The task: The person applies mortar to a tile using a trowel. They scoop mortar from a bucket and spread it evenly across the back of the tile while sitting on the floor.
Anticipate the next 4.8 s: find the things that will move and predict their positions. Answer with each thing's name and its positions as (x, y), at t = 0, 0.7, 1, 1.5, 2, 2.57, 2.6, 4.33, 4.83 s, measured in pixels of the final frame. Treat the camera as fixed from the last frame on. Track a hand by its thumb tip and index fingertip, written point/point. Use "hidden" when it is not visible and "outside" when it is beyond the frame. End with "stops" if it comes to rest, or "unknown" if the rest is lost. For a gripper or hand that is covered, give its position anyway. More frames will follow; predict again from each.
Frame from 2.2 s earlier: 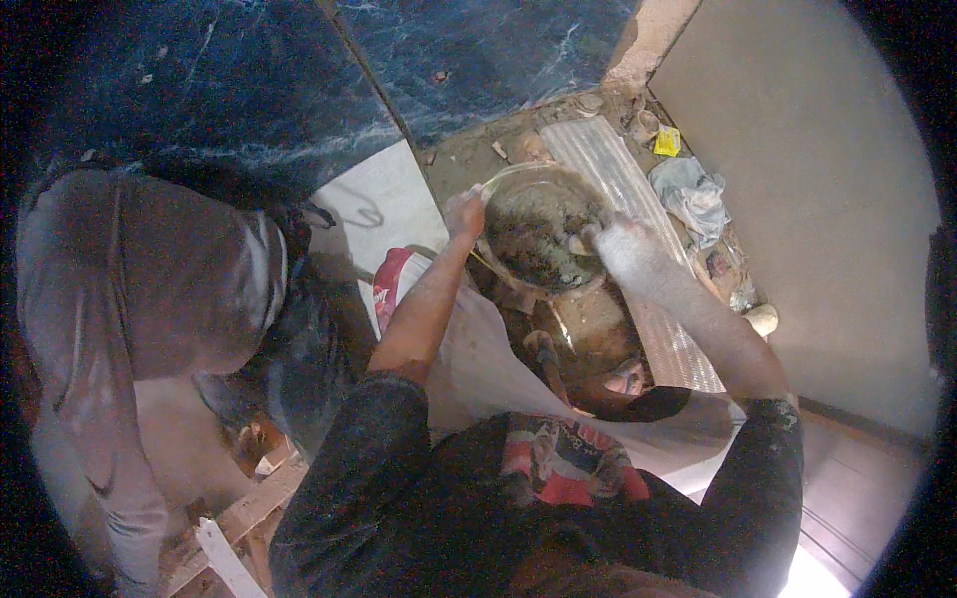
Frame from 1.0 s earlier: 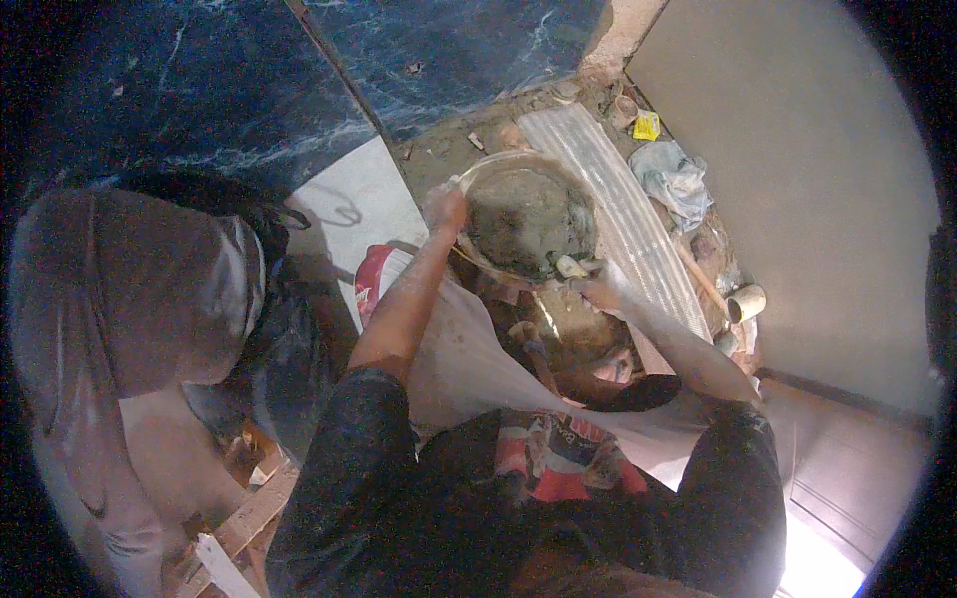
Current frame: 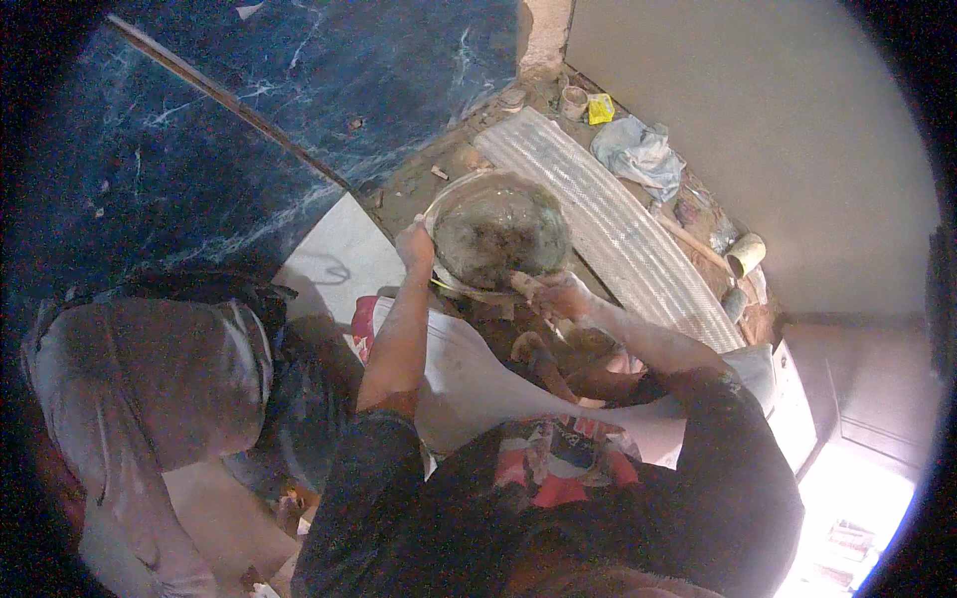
trowel with wooden handle: (514, 278) (565, 242) (584, 227) (586, 166) (540, 157) (544, 149) (543, 149) (553, 138) (558, 136)
left hand: (420, 219)/(421, 230) (424, 223)/(423, 223) (407, 187)/(396, 196) (286, 0)/outside outside outside outside unknown
right hand: (533, 282)/(521, 285) (606, 264)/(599, 268) (627, 257)/(620, 258) (614, 192)/(608, 187) (550, 170)/(557, 158) (557, 158)/(567, 149) (554, 158)/(565, 150) (557, 145)/(573, 152) (573, 137)/(576, 151)

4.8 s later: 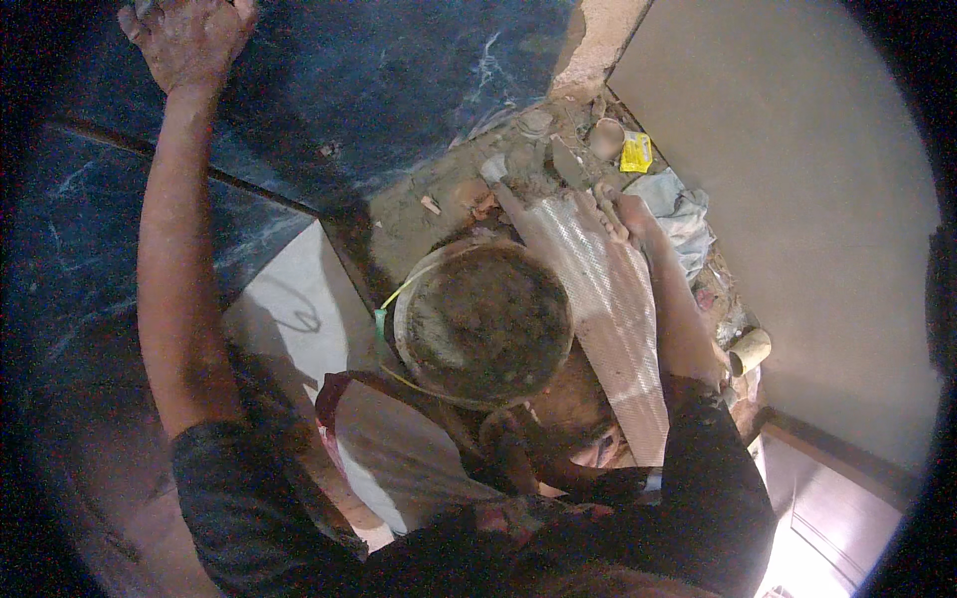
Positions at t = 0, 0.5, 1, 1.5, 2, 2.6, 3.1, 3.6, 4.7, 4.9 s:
trowel with wooden handle: (585, 185) (554, 200) (562, 194) (551, 172) (536, 186) (570, 176) (567, 177) (582, 211) (509, 347) (511, 363)
right hand: (602, 192)/(601, 209) (562, 197)/(559, 212) (556, 193)/(568, 213) (551, 182)/(554, 191) (546, 182)/(548, 163) (580, 183)/(594, 188) (577, 182)/(586, 185) (595, 226)/(591, 232) (522, 347)/(526, 339) (527, 377)/(524, 362)

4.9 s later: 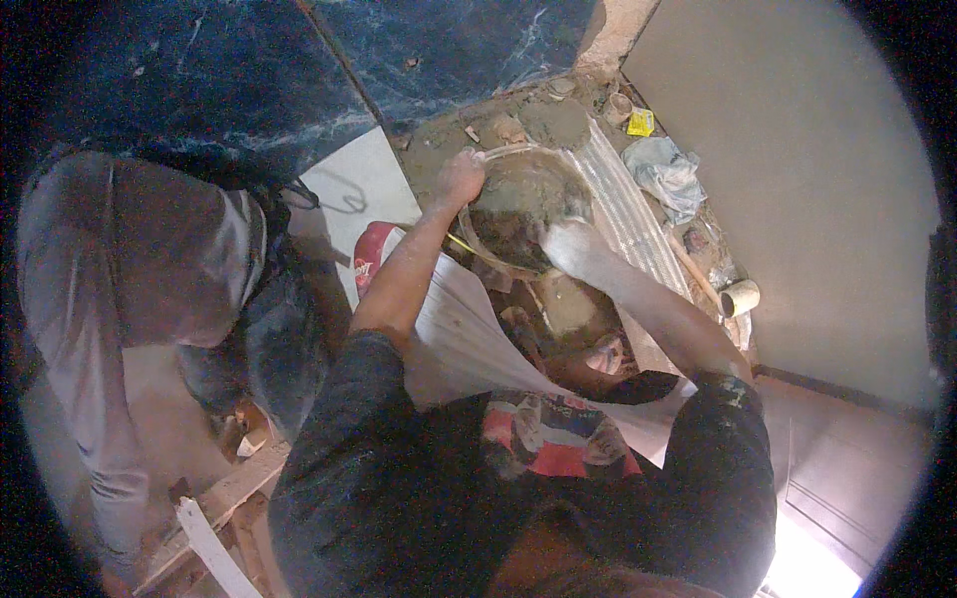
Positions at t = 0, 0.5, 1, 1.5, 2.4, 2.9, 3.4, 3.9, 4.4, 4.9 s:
round mortar bucket with yellow handle: (525, 211) (547, 227) (550, 229) (548, 237) (525, 211) (512, 211) stops
trowel with wooden handle: (541, 233) (569, 256) (555, 280) (580, 284) (561, 264) (630, 195) (604, 200) (604, 192) (613, 184) (612, 190)
left hand: (478, 158)/(473, 154) (516, 170)/(511, 158) (523, 171)/(516, 165) (530, 179)/(515, 174) (474, 166)/(460, 166) (454, 167)/(442, 173) (458, 167)/(448, 176) stops
right hand: (554, 246)/(552, 235) (573, 272)/(578, 257) (558, 298)/(552, 289) (582, 300)/(588, 283) (574, 281)/(567, 279) (634, 223)/(639, 210) (610, 223)/(623, 210) (609, 217)/(623, 199) (618, 211)/(634, 195) (615, 204)/(625, 202)

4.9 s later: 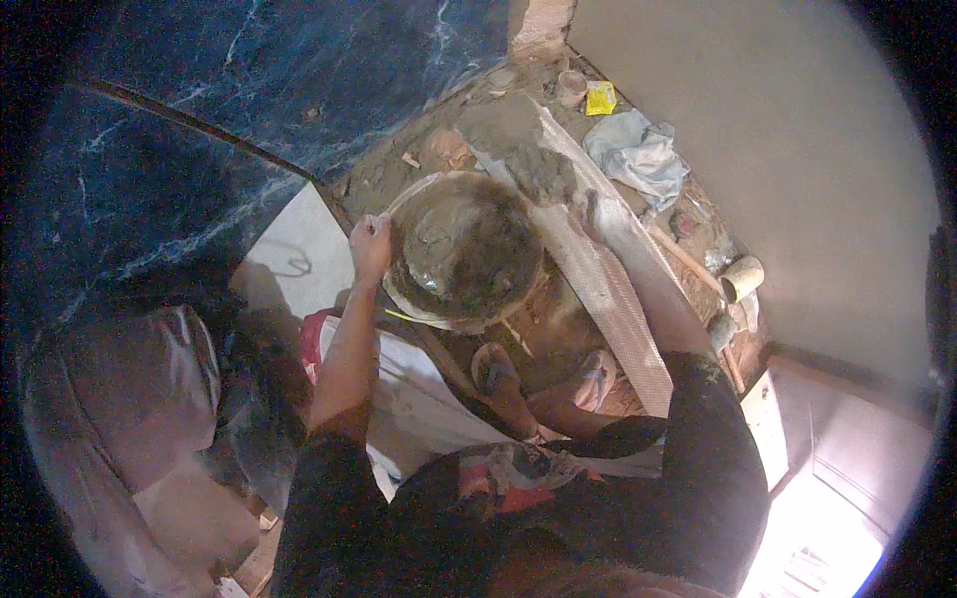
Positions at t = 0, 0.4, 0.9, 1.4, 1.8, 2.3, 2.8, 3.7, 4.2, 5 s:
round mortar bucket with yellow handle: (462, 250) (465, 249) (461, 249) (467, 250) (463, 250) (465, 252) (466, 251) (468, 240) (460, 241) (485, 248)
trowel with wooden handle: (571, 191) (581, 192) (558, 184) (568, 173) (551, 186) (566, 170) (566, 178) (548, 263) (545, 292) (596, 271)
left hand: (386, 215)/(382, 228) (391, 214)/(387, 226) (386, 218)/(382, 232) (389, 214)/(385, 227) (387, 218)/(383, 231) (385, 216)/(381, 228) (388, 220)/(383, 231) (398, 213)/(387, 212) (386, 208)/(380, 208) (425, 211)/(411, 205)
right hand: (576, 208)/(589, 201) (583, 202)/(596, 198) (561, 188)/(558, 200) (571, 175)/(561, 185) (557, 184)/(556, 199) (561, 169)/(578, 175) (565, 186)/(575, 180) (567, 276)/(569, 274) (549, 303)/(556, 315) (628, 301)/(637, 283)

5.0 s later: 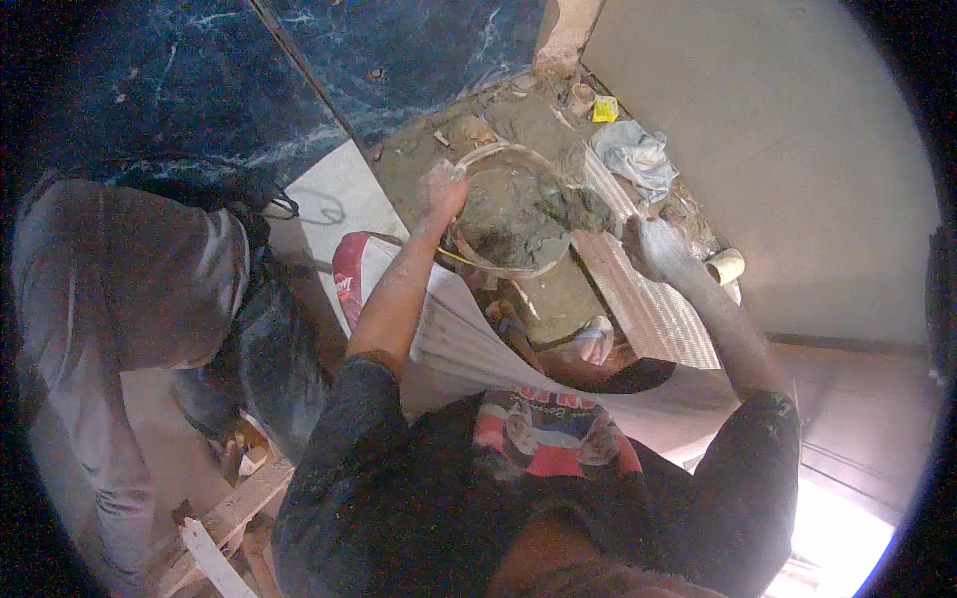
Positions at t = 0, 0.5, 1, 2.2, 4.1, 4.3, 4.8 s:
round mortar bucket with yellow handle: (508, 211) (515, 217) (522, 222) (522, 227) (525, 228) (520, 221) (489, 209)
trowel with wooden handle: (607, 223) (580, 242) (585, 242) (567, 231) (520, 264) (525, 266) (546, 236)
left hand: (462, 173)/(447, 169) (473, 175)/(461, 169) (487, 177)/(477, 175) (491, 178)/(477, 181) (493, 180)/(479, 180) (482, 178)/(470, 176) (432, 176)/(422, 176)
right hand: (634, 246)/(640, 233) (603, 254)/(608, 246) (599, 260)/(601, 251) (587, 240)/(587, 227) (517, 278)/(513, 276) (527, 280)/(521, 276) (555, 256)/(549, 251)

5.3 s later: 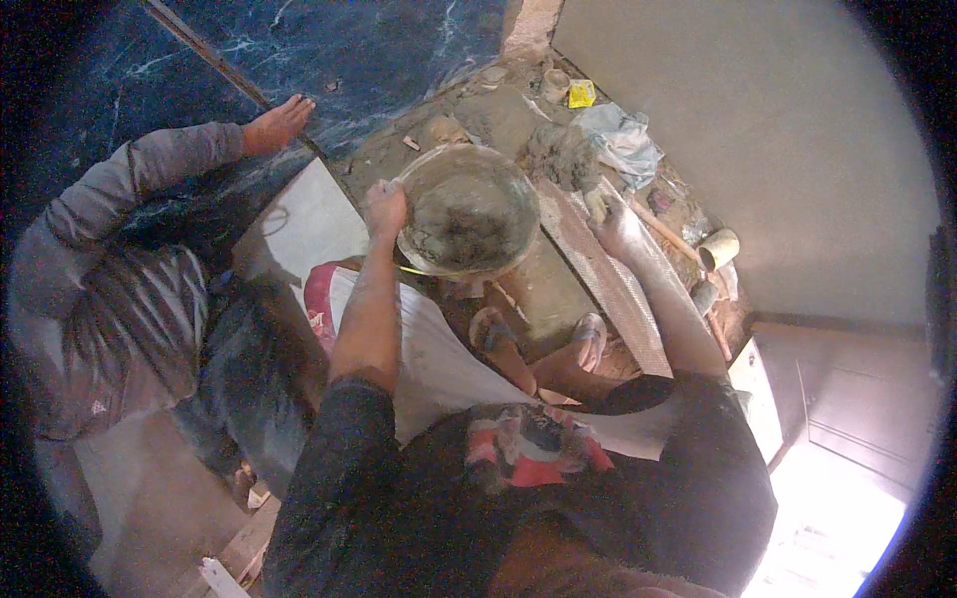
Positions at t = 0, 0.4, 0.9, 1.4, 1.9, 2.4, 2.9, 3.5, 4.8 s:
round mortar bucket with yellow handle: (465, 212) (462, 213) (468, 208) (464, 210) (480, 211) (493, 221) (500, 224) (501, 226) (477, 210)
trowel with wooden handle: (588, 191) (589, 176) (598, 174) (610, 165) (543, 209) (529, 245) (536, 261) (507, 269) (625, 249)
left hand: (400, 186)/(393, 188) (394, 184)/(385, 189) (398, 182)/(386, 184) (401, 184)/(390, 185) (419, 182)/(410, 183) (445, 182)/(433, 177) (462, 180)/(451, 176) (457, 182)/(447, 178) (410, 175)/(402, 178)
right hand: (595, 219)/(601, 204) (588, 202)/(610, 179) (598, 208)/(618, 187) (602, 199)/(633, 186) (569, 220)/(569, 195) (561, 252)/(551, 233) (541, 278)/(542, 265) (509, 274)/(506, 278) (636, 276)/(639, 265)

